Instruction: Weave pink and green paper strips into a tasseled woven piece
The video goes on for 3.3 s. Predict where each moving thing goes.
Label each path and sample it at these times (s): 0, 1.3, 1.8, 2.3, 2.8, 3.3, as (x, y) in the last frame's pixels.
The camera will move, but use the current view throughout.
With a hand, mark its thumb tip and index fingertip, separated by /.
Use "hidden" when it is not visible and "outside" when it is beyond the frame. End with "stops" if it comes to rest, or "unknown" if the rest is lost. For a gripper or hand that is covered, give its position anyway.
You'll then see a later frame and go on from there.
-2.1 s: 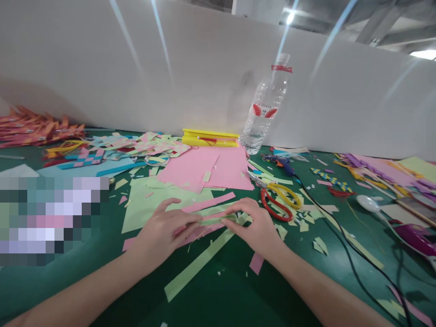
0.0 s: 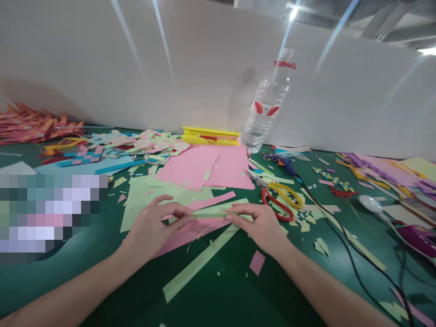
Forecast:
light green paper strip: (208, 213) (185, 187) (193, 185) stops
pink paper strip: (185, 229) (185, 229) (192, 225) (194, 223) (200, 222) (204, 221)
left hand: (196, 215)/(190, 221) (171, 189)/(169, 181) (193, 226)/(194, 222) (190, 223)/(185, 226) (192, 224)/(189, 230) (188, 217)/(186, 221)
right hand: (227, 216)/(223, 216) (241, 202)/(237, 203) (226, 230)/(224, 229) (226, 230)/(222, 229) (223, 227)/(221, 223) (234, 213)/(229, 217)

